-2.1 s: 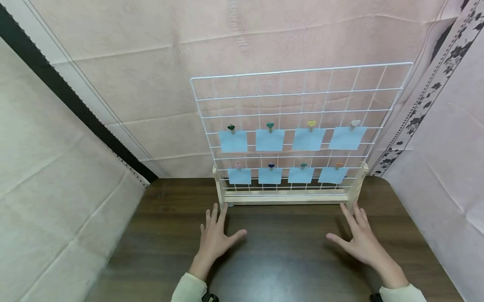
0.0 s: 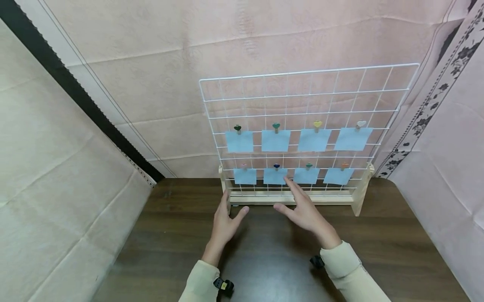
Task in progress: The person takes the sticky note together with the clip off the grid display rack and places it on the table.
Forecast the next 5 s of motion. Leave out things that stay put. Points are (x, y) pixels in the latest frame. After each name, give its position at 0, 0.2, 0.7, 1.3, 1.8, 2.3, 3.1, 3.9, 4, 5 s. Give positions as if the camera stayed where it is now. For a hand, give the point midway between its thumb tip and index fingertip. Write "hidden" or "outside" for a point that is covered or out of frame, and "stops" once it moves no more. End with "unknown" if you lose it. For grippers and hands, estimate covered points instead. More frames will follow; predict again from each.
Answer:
pink heart clip: (244, 166) (244, 166) (244, 166) (244, 166) (244, 166) (244, 166) (243, 166) (244, 165) (245, 165) (256, 171)
left hand: (235, 198) (235, 197) (236, 192) (233, 183) (232, 180) (231, 177) (236, 180) (235, 182) (235, 182) (234, 187)
right hand: (278, 191) (273, 187) (261, 182) (251, 175) (246, 171) (241, 166) (240, 165) (240, 163) (241, 163) (253, 169)

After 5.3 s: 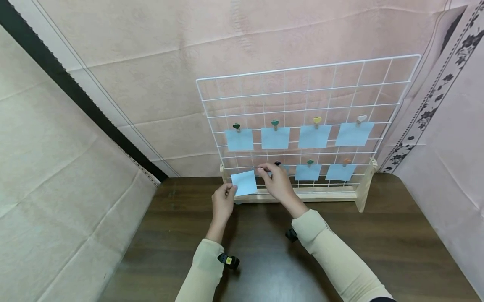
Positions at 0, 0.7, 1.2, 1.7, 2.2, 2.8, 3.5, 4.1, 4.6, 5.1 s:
light blue sticky note: (244, 183) (245, 189) (243, 196) (240, 200) (237, 208) (235, 214) (234, 220) (231, 227) (231, 230) (230, 231)
pink heart clip: (260, 170) (270, 176) (280, 180) (292, 185) (304, 191) (317, 199) (330, 210) (332, 215) (337, 220) (340, 223)
left hand: (235, 187) (235, 190) (233, 198) (231, 202) (227, 209) (225, 216) (225, 222) (222, 229) stops
right hand: (256, 169) (266, 172) (276, 177) (289, 182) (301, 188) (314, 194) (326, 206) (330, 212) (335, 216) (338, 219)

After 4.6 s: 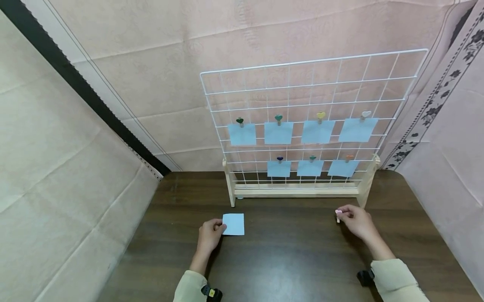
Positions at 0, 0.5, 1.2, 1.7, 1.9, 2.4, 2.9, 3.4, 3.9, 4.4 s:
pink heart clip: (338, 216) (341, 219) (343, 222) (345, 223) (345, 222) (345, 223) (345, 223) (345, 223) (345, 223) hidden
left hand: (223, 224) (222, 224) (222, 223) (222, 223) (221, 222) (229, 214) (238, 208) (246, 203) (251, 198) (258, 187)
right hand: (336, 212) (339, 215) (339, 218) (342, 219) (342, 217) (335, 210) (314, 198) (297, 189) (289, 177) (284, 168)

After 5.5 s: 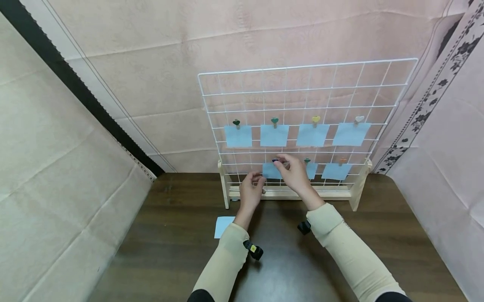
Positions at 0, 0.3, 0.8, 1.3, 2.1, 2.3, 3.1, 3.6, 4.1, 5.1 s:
light blue sticky note: (272, 171) (272, 171) (272, 172) (272, 172) (270, 176) (268, 178) (267, 185) (266, 188) (265, 191) (260, 203)
dark purple heart clip: (275, 161) (274, 161) (274, 160) (274, 161) (279, 162) (281, 164) (289, 170) (297, 176) (305, 181) (324, 196)
left hand: (261, 174) (263, 172) (264, 174) (263, 175) (260, 180) (258, 181) (256, 188) (256, 191) (255, 195) (250, 205)
right hand: (273, 158) (272, 158) (271, 159) (272, 159) (277, 159) (278, 161) (287, 168) (295, 173) (303, 180) (323, 191)

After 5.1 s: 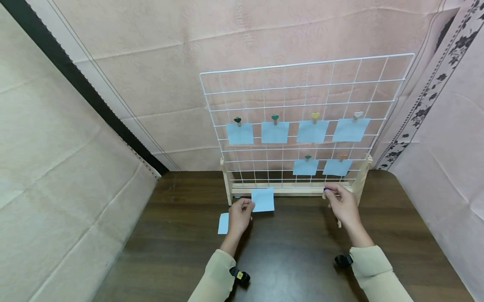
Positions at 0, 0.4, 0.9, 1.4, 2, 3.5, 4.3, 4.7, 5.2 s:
light blue sticky note: (262, 200) (262, 203) (259, 208) (256, 211) (255, 216) stops
dark purple heart clip: (325, 192) (332, 199) (340, 207) (345, 211) (348, 217) stops
left hand: (253, 202) (251, 205) (250, 210) (247, 215) (246, 220) (246, 220) (246, 221) (251, 217) (257, 210)
right hand: (324, 188) (331, 195) (338, 204) (344, 208) (347, 213) (345, 215) (346, 212) (345, 207) (336, 196)

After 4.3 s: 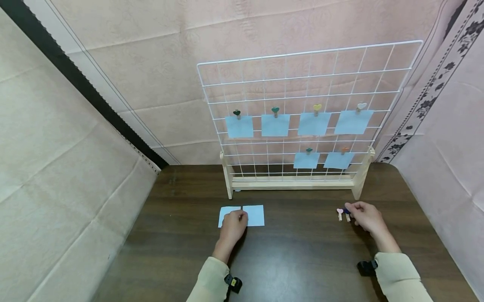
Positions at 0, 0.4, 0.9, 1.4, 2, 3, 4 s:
left hand: (246, 216) (251, 212) (257, 205) (263, 196) (275, 188) (287, 172) (294, 161)
right hand: (347, 206) (346, 201) (337, 191) (324, 179) (317, 166) (319, 150) (306, 147)

